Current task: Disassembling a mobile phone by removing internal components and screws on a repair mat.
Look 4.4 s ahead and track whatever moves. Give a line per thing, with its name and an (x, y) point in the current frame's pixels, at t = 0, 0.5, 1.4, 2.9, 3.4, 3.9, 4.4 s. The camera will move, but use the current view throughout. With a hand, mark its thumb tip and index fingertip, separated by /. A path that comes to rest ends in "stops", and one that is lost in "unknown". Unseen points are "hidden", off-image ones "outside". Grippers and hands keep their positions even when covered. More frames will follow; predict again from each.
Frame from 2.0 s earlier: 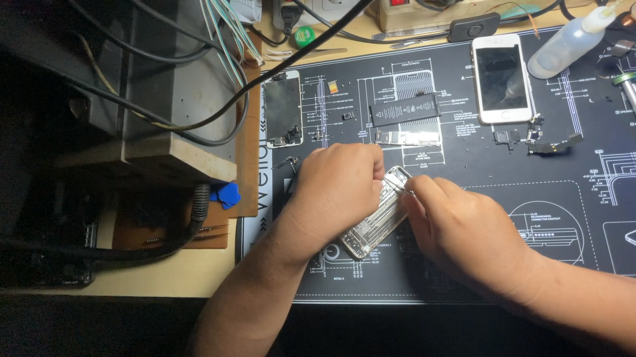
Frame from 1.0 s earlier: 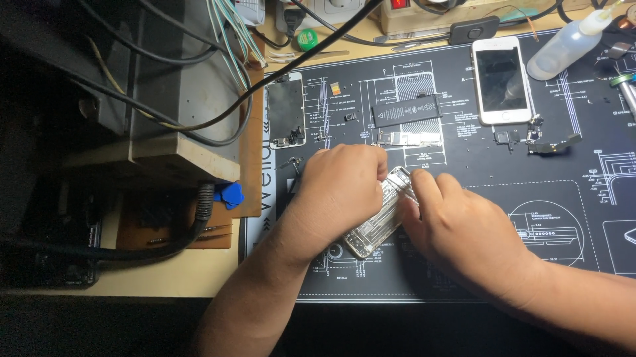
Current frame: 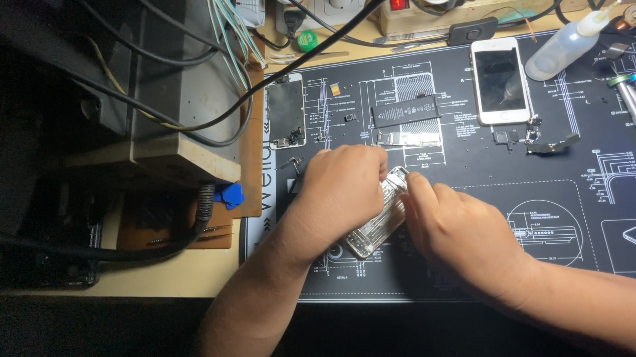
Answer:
silver phone rear housing: (382, 213) (383, 214) (395, 207) stops
silver precision screwdriver: (401, 189) (394, 186) (514, 188) (484, 181) (476, 180) stops
left hand: (364, 184)/(379, 186) (364, 185)/(379, 187) (391, 178)/(398, 185) stops
right hand: (409, 198)/(419, 195) (404, 212)/(420, 215) (510, 199)/(481, 188) (490, 194)/(456, 182) stops

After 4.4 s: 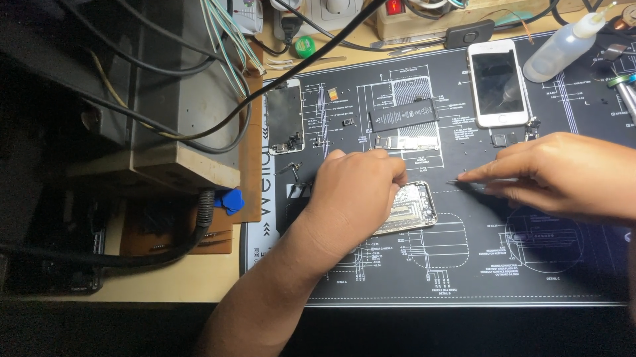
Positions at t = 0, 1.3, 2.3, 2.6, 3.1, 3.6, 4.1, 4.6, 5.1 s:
silver phone rear housing: (395, 209) (394, 209) (394, 208) (394, 208) (391, 212) (385, 219) stops
silver precision screwdriver: (477, 182) (465, 184) (459, 184) (459, 184) (461, 173) (428, 194) (414, 204) (411, 204) (408, 204)
left hand: (392, 182)/(399, 189) (390, 181)/(400, 188) (390, 181)/(400, 186) (392, 182)/(400, 186) (368, 187)/(379, 187) (362, 204)/(367, 196) (364, 205)/(369, 194) stops
right hand: (494, 197)/(458, 180) (484, 194)/(449, 185) (483, 199)/(448, 184) (481, 198)/(449, 183) (486, 189)/(446, 171) (429, 209)/(408, 189) (419, 212)/(394, 196) (414, 216)/(391, 198) (413, 215)/(390, 196)

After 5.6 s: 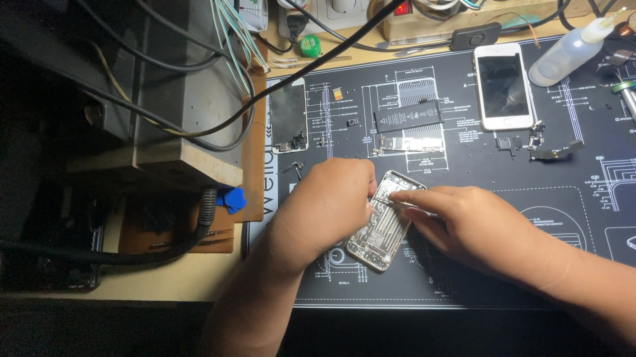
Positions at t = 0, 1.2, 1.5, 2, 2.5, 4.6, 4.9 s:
silver phone rear housing: (386, 220) (382, 223) (384, 221) (382, 221) (381, 222) (411, 220) (409, 218)
left hand: (366, 206)/(370, 195) (366, 210)/(365, 199) (361, 205)/(363, 199) (363, 203)/(361, 198) (356, 202)/(361, 200) (385, 254)/(384, 201) (381, 246)/(381, 203)
right hand: (408, 218)/(395, 197) (400, 219)/(417, 204) (402, 219)/(417, 207) (400, 220)/(413, 197) (406, 215)/(421, 208) unknown

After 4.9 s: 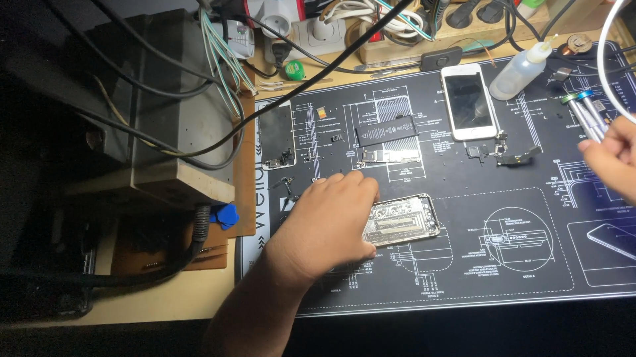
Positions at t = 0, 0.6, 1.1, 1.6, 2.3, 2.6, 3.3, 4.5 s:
silver phone rear housing: (394, 221) (419, 213) (500, 257) (540, 228) (415, 245) (409, 238) stops
black charging port flex cable: (513, 156) (513, 156) (513, 156) (513, 156) (513, 156) (513, 156) (521, 159) (405, 208)
left hand: (370, 250)/(367, 209) (400, 258)/(387, 211) (409, 190)/(402, 189) (435, 204)/(423, 199) (403, 211)/(398, 202) (393, 201)/(386, 197) (384, 189)/(382, 193) (392, 197)/(395, 200)
right hand: (585, 147)/(617, 163) (462, 210)/(451, 213) (514, 206)/(483, 208) (548, 179)/(520, 176) (515, 132)/(505, 128) (513, 138)/(506, 120) (529, 142)/(533, 131) (428, 202)/(427, 198)

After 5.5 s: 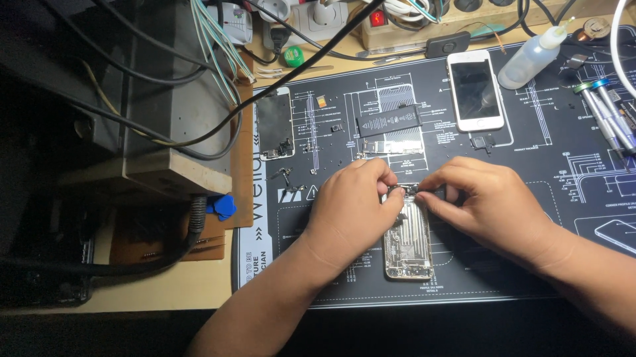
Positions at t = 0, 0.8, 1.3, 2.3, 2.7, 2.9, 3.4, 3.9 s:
left hand: (396, 192)/(391, 190) (397, 187)/(393, 188) (402, 189)/(393, 183) (393, 198)/(385, 199) (395, 195)/(382, 198) (395, 196)/(380, 201) (392, 198)/(385, 203) (399, 205)/(391, 198)
right hand: (421, 199)/(427, 196) (421, 202)/(420, 192) (420, 200)/(416, 186) (425, 203)/(418, 191) (432, 202)/(419, 190) (423, 201)/(418, 189) (418, 200)/(418, 188) (418, 193)/(424, 191)

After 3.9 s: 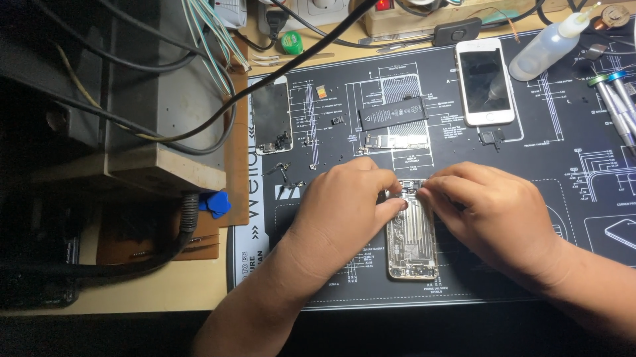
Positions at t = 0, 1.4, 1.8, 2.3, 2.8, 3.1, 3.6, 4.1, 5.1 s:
black charging port flex cable: (408, 192) (406, 193) (405, 192) (404, 196) (406, 197) (406, 198) (404, 202) (405, 206) (424, 186)
left hand: (404, 204)/(394, 196) (379, 198)/(390, 202) (389, 176)/(382, 165) (393, 191)/(385, 176) (400, 184)/(392, 189) (406, 184)/(399, 187) (404, 184)/(400, 187) (409, 189)/(409, 187) (418, 195)/(418, 191)
right hand: (424, 191)/(430, 189) (431, 197)/(421, 187) (422, 188)/(431, 188) (423, 190)/(432, 191) (423, 190)/(430, 190) (423, 190)/(435, 194) (424, 195)/(421, 179) (429, 194)/(425, 180) (444, 198)/(431, 186)

